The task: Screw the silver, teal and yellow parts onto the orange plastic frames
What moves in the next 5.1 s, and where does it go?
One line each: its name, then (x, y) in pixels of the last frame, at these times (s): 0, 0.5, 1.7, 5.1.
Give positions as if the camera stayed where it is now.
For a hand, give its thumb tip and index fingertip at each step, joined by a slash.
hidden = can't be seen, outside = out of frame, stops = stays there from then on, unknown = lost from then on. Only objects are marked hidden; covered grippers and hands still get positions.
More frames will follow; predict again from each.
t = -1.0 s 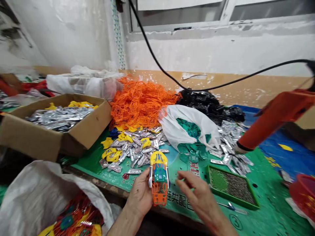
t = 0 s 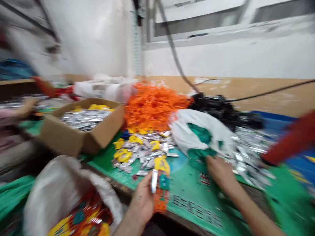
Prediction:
assembled orange, yellow and teal toy car shell: (161, 184) (204, 187) (136, 196) hidden
left hand: (157, 172)/(162, 172) (199, 174)/(203, 174) (129, 183)/(128, 184) (139, 122)/(140, 122)
right hand: (207, 161)/(208, 166) (239, 182)/(231, 182) (150, 182)/(149, 184) unknown

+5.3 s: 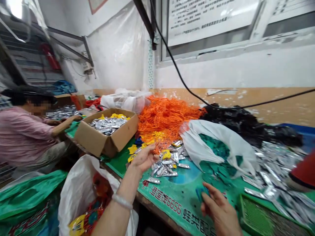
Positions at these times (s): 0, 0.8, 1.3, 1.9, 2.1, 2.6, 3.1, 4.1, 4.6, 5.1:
orange plastic frame: (164, 142) (197, 203) (194, 204) (197, 200) (196, 200) (194, 199) (195, 199) (199, 211) (211, 221) (214, 224)
teal plastic canopy part: (202, 193) (202, 195) (199, 200) (206, 205) (202, 204) (200, 203) (200, 205) (200, 210) (212, 218) (215, 220)
orange electric screwdriver: (304, 176) (304, 176) (304, 176) (304, 176) (304, 176) (304, 176) (304, 176) (304, 176) (302, 153) outside
left hand: (157, 145)/(160, 144) (199, 204)/(202, 197) (195, 192)/(197, 196) (197, 193)/(197, 189) (196, 195)/(197, 188) (195, 195)/(195, 189) (195, 193)/(196, 190) (206, 212)/(202, 197) (217, 219)/(213, 206) (220, 221)/(216, 210)
right hand: (202, 190)/(203, 183) (207, 200)/(202, 189) (199, 206)/(196, 196) (205, 211)/(207, 196) (201, 210)/(201, 193) (199, 209)/(198, 193) (200, 209)/(199, 195) (310, 205)/outside (267, 151)/(275, 145) (275, 175)/(288, 176)

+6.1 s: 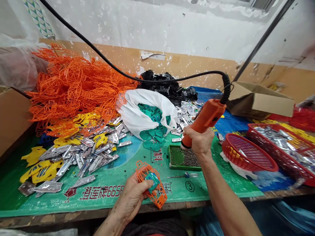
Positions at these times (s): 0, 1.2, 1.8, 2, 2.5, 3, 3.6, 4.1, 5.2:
orange electric screwdriver: (203, 123) (196, 144) (191, 145) (193, 148) (195, 145) (233, 124) (208, 122) (206, 124) (212, 123)
left hand: (155, 181)/(154, 171) (158, 181)/(157, 171) (157, 182)/(156, 172) (156, 184)/(156, 174) (157, 184)/(156, 173) (156, 183)/(158, 178) (156, 181)/(157, 176) (157, 180)/(158, 176) (155, 178)/(155, 175)
right hand: (184, 127)/(190, 123) (162, 156)/(176, 129) (159, 158)/(163, 157) (158, 160)/(161, 158) (157, 161)/(161, 148) (189, 134)/(196, 131) (186, 128)/(190, 128) (184, 128)/(188, 128) (188, 128)/(192, 128)

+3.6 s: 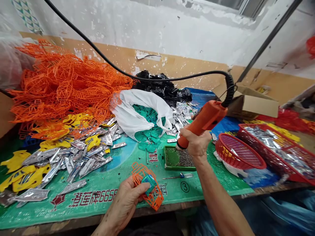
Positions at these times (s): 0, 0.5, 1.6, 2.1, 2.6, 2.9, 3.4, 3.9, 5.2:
orange electric screwdriver: (202, 123) (200, 124) (206, 124) (201, 125) (200, 125) (205, 124) (212, 132) (207, 135) (204, 145)
left hand: (151, 183)/(152, 178) (152, 183)/(153, 178) (150, 181)/(151, 177) (151, 180)/(150, 178) (150, 180)/(150, 176) (150, 179)/(150, 175) (147, 177)/(148, 171) (147, 177)/(148, 171) (146, 177)/(146, 172)
right hand: (181, 129)/(185, 129) (179, 129)/(183, 129) (183, 129)/(187, 129) (181, 130)/(186, 129) (180, 130)/(186, 129) (183, 128)/(188, 128) (179, 147)/(186, 128) (174, 149)/(181, 131) (165, 158)/(175, 137)

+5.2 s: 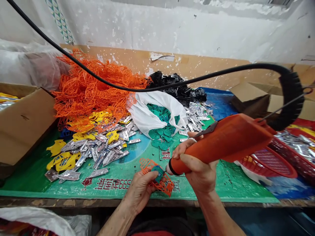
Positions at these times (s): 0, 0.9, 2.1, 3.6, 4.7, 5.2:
orange electric screwdriver: (221, 143) (221, 122) (217, 124) (197, 145) (208, 154) (222, 124)
right hand: (181, 153)/(191, 134) (197, 127)/(201, 127) (195, 128)/(199, 127) (177, 158)/(188, 134) (172, 164)/(179, 147) (190, 136)/(196, 133)

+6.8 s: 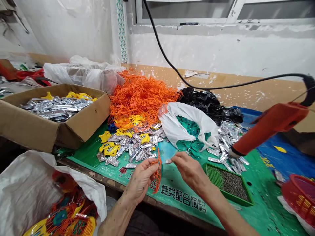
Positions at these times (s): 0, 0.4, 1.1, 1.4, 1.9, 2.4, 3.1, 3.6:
orange plastic frame: (157, 172) (164, 172) (172, 179) (169, 182) (170, 178) (170, 171) (175, 176) (176, 175)
teal plastic canopy part: hidden hidden hidden hidden hidden (175, 171) (176, 180) hidden
silver plastic side part: (169, 161) (170, 168) (174, 183) (172, 180) (172, 175) (176, 179) (185, 173) (181, 178)
left hand: (160, 164)/(160, 162) (168, 180)/(175, 170) (171, 194)/(182, 190) (176, 189)/(177, 178) (177, 181)/(174, 170) (174, 174)/(173, 174) (169, 175)/(167, 168) (161, 175)/(161, 165)
right hand: (177, 162)/(169, 162) (174, 181)/(167, 180) (178, 187)/(175, 188) (174, 185)/(175, 182) (174, 180)/(174, 180) (171, 181)/(173, 180) (187, 172)/(183, 172) (183, 179)/(181, 184)

